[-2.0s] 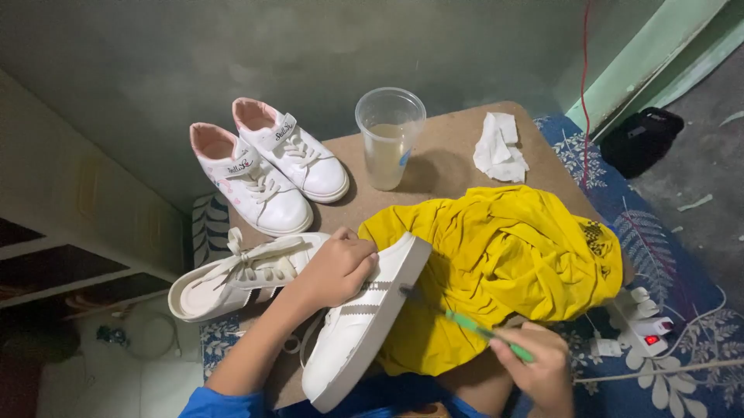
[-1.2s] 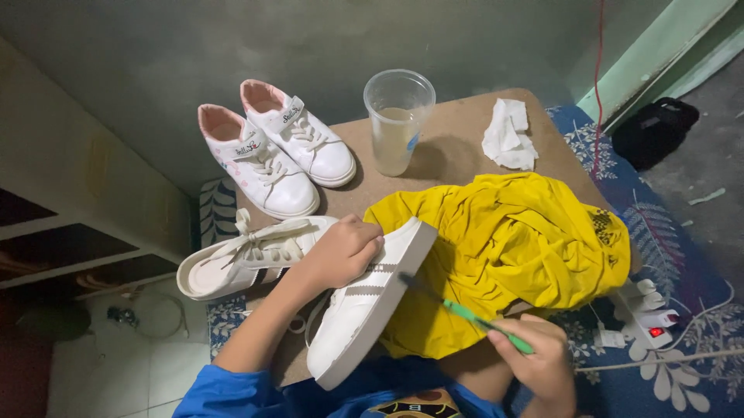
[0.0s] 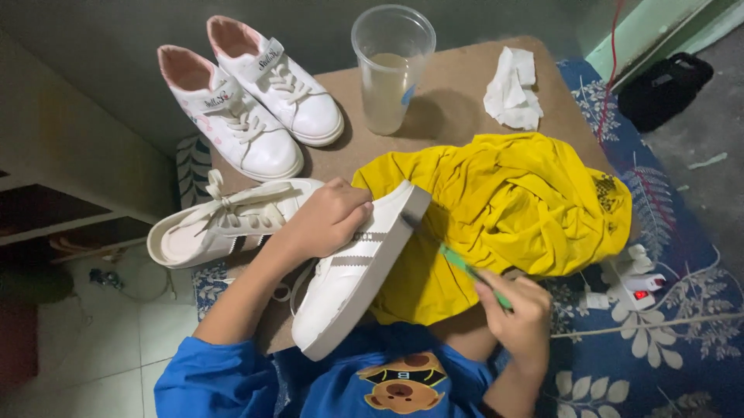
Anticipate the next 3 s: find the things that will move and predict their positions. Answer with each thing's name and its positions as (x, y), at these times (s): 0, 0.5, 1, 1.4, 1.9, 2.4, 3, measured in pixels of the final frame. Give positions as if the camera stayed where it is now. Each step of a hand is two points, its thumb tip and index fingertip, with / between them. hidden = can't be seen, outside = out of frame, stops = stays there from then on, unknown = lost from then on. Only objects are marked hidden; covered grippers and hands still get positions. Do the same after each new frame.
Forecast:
green and black toothbrush: (458, 262) (423, 334) (438, 308) (408, 353) (424, 349) (485, 317) (465, 315)
left hand: (369, 205)/(358, 223) (369, 204)/(354, 221) (372, 201)/(353, 221) (370, 201)/(352, 221) (370, 200)/(351, 219) (227, 375)/(255, 388) (377, 357)/(351, 373)
right hand: (477, 284)/(478, 270) (455, 345)/(442, 336) (461, 328)/(461, 314) (440, 357)/(437, 339) (456, 358)/(449, 340) (511, 333)/(506, 320) (498, 329)/(487, 316)

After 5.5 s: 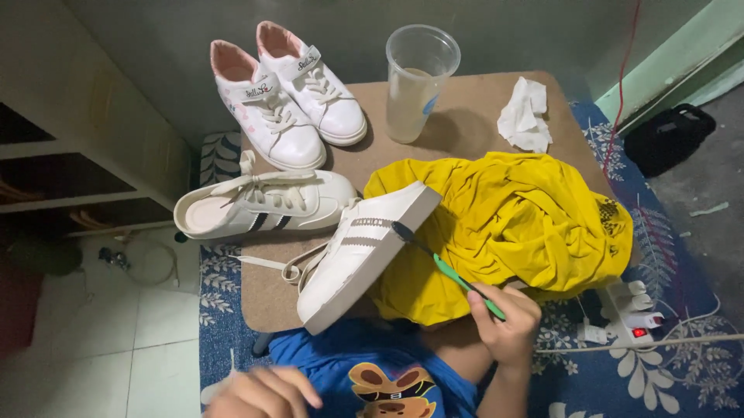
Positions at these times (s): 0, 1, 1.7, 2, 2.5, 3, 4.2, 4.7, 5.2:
green and black toothbrush: (448, 271) (479, 254) (449, 302) (453, 285) (454, 271) (444, 278) (440, 282) (462, 268) (433, 271)
white backless sneaker with dark stripes: (364, 252) (363, 261) (397, 219) (392, 212) stops
right hand: (472, 292)/(472, 288) (498, 279)/(502, 275) (483, 305)/(476, 298) (482, 289)/(478, 284) (477, 285)/(473, 279) (473, 288)/(467, 284) (469, 291)/(463, 286) (489, 287)/(485, 277) (461, 287)/(459, 280)

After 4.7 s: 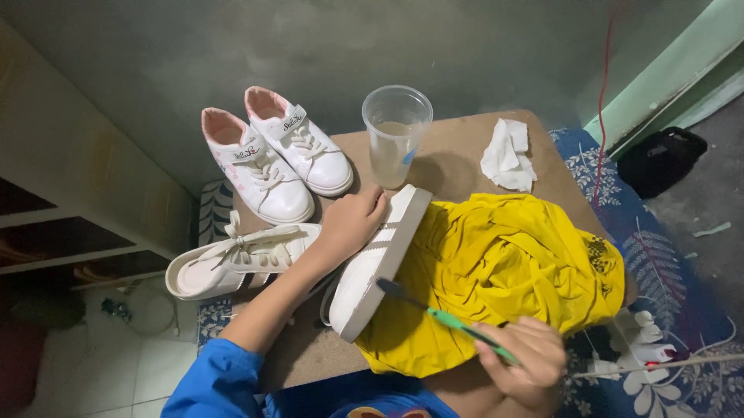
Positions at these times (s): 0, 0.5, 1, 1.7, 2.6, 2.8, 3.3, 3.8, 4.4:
green and black toothbrush: (446, 319) (419, 322) (428, 316) (434, 318) (432, 309) (430, 308) (436, 315) (443, 303) (434, 308)
right hand: (473, 340)/(471, 327) (447, 339)/(446, 331) (453, 333)/(452, 326) (460, 333)/(458, 327) (454, 328)/(454, 321) (452, 327)/(451, 319) (459, 330)/(458, 321) (463, 323)/(463, 316) (458, 326)/(458, 320)

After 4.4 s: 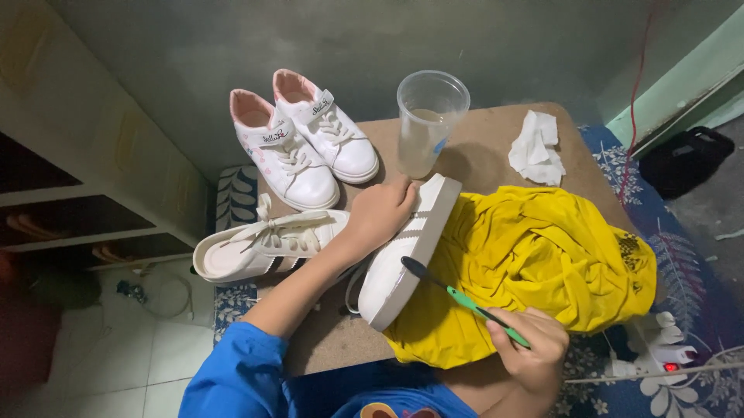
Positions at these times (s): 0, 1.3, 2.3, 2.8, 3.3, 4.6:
green and black toothbrush: (464, 301) (452, 306) (456, 311) (466, 290) (469, 291) (451, 315)

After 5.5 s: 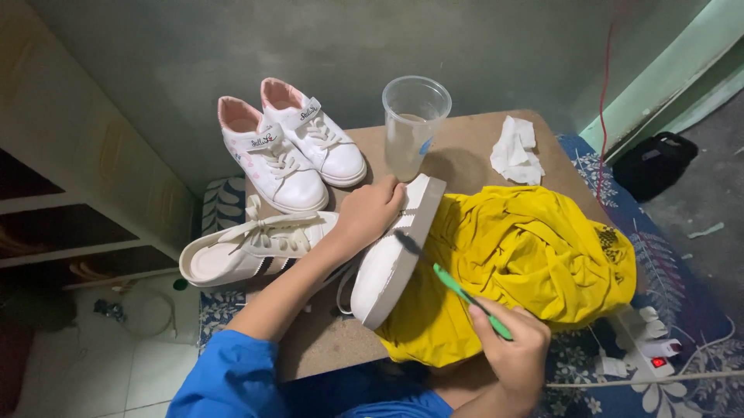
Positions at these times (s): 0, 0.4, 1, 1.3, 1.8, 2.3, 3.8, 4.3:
green and black toothbrush: (451, 283) (443, 267) (457, 274) (458, 284) (461, 270) (457, 253) (443, 246) (459, 252)
white backless sneaker with dark stripes: (260, 248) (260, 248) (260, 248) (260, 248) (260, 248) (277, 250) hidden (494, 135)
left hand: (400, 186)/(389, 205) (399, 187)/(388, 204) (397, 189)/(387, 204) (358, 187)/(367, 201) (337, 234)/(342, 234) (277, 259)/(223, 230) unknown
right hand: (473, 310)/(476, 300) (466, 294)/(473, 288) (483, 297)/(486, 291) (485, 305)/(487, 299) (486, 293)/(491, 287) (482, 278)/(487, 270) (463, 267)/(469, 269) (478, 268)/(484, 270)

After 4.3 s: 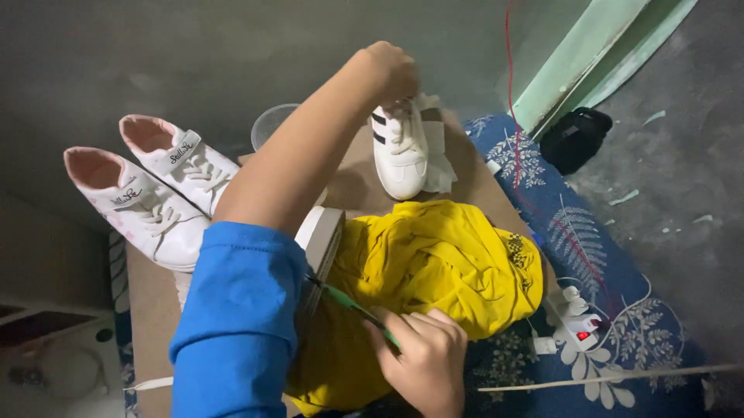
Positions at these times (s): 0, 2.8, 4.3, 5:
green and black toothbrush: (346, 302) (349, 296) (326, 306) (311, 314)
white backless sneaker with dark stripes: (319, 253) (319, 253) (271, 273) (272, 275)
white backless sneaker with dark stripes: (399, 134) (347, 162) stops
left hand: (390, 111)/(394, 96) outside (245, 215)/(231, 238) (240, 217)/(229, 239)
right hand: (367, 318)/(375, 316) (372, 325)/(382, 318) (349, 324)/(352, 313) (342, 325)/(342, 315)

